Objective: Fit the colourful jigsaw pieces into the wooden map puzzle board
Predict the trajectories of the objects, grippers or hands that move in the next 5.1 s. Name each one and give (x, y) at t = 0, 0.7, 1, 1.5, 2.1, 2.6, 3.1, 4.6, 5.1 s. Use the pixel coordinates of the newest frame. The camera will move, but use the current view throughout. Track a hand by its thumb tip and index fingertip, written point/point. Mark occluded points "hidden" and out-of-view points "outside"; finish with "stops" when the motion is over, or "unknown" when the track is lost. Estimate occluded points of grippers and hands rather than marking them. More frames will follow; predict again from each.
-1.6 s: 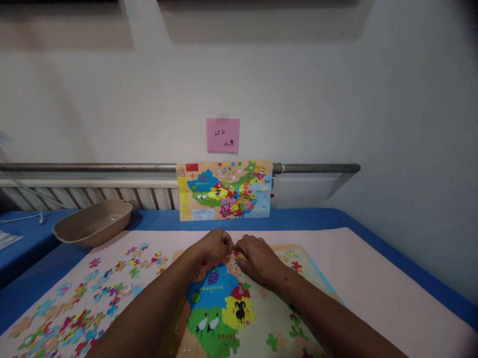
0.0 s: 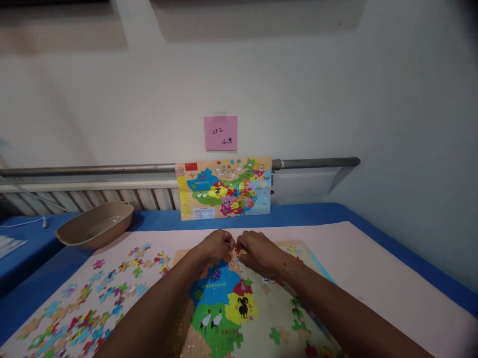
peach jigsaw piece with red marking: (235, 252) (236, 251) (234, 248) (240, 250) (249, 251) (252, 251) (236, 243) (237, 253) (238, 253)
left hand: (228, 250)/(232, 249) (227, 250)/(233, 248) (227, 245)/(232, 245) (235, 244)/(237, 245) (243, 244)/(247, 245) (245, 246)/(247, 244) (230, 241)/(232, 241) (228, 251)/(232, 251) (230, 253)/(234, 251)
right hand: (243, 254)/(241, 251) (244, 276)/(246, 283) (248, 258)/(247, 265) (241, 254)/(243, 245) (251, 255)/(251, 245) (252, 253)/(253, 243) (264, 238)/(264, 241) (256, 258)/(247, 260) (256, 259)/(245, 258)

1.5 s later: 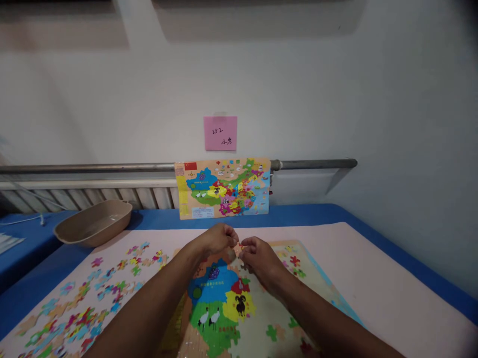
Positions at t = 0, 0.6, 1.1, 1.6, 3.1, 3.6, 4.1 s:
peach jigsaw piece with red marking: (238, 250) (246, 250) (250, 251) (234, 243) (235, 252) stops
left hand: (233, 244)/(235, 244) (241, 243)/(244, 244) (243, 245)/(245, 244) (228, 241)/(230, 240) (226, 251)/(230, 250) (228, 253)/(232, 251) (229, 256)/(233, 253)
right hand: (239, 253)/(241, 245) (248, 254)/(249, 245) (250, 253)/(251, 243) (262, 238)/(261, 241) (254, 257)/(245, 260) stops

